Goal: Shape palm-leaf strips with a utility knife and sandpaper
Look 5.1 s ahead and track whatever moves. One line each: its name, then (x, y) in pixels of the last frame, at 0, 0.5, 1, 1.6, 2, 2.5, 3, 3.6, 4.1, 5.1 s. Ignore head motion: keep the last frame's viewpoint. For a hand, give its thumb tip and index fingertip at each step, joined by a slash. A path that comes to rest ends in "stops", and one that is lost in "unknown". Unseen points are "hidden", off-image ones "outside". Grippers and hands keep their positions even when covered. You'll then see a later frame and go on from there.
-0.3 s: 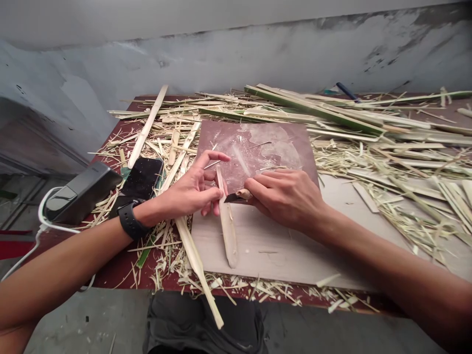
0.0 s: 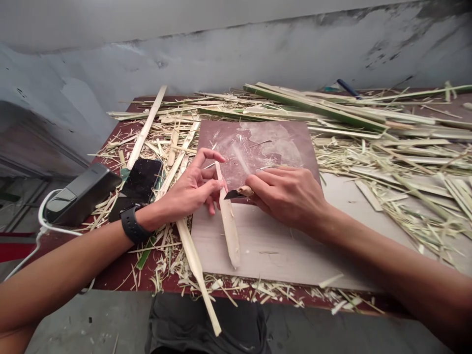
small pale paddle-shaped strip: (227, 215) (231, 213) (234, 214) (232, 206) (229, 206) (226, 203) (227, 187) (230, 171) (238, 171) (242, 181)
utility knife: (243, 193) (244, 192) (246, 194) (246, 191) (243, 191) (252, 213) (264, 181) (270, 187) (283, 172) (291, 172)
reddish-brown sandpaper sheet: (257, 162) (257, 162) (257, 162) (257, 162) (257, 162) (264, 164) (265, 168) (265, 173) stops
left hand: (227, 184)/(223, 164) (233, 185)/(220, 168) (233, 186)/(214, 169) (227, 177)/(210, 166) (227, 179)/(211, 167) (221, 175)/(207, 167) (217, 170)/(202, 156) (204, 160)/(191, 147) (205, 175)/(214, 157) (209, 186)/(225, 172)
right hand: (244, 187)/(257, 192) (244, 187)/(258, 192) (247, 188)/(260, 194) (243, 192)/(263, 193) (244, 189)/(258, 194) (245, 204)/(264, 207) (263, 177)/(270, 184) (265, 180)/(252, 172) (273, 171)/(272, 166) (287, 170)/(286, 174)

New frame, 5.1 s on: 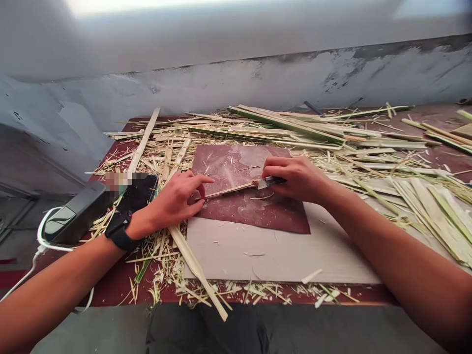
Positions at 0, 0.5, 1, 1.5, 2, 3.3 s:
utility knife: (271, 181) (267, 184) (266, 185) (269, 190) (266, 190) (264, 186)
left hand: (201, 197)/(215, 184) (204, 197)/(216, 186) (203, 197)/(215, 186) (205, 197)/(215, 188) (207, 197)/(217, 190) (204, 197)/(211, 197)
right hand: (268, 180)/(268, 183) (264, 183)/(264, 184) (264, 184)/(261, 185) (266, 185)/(263, 189) (266, 185)/(258, 187) (260, 189)/(253, 185)

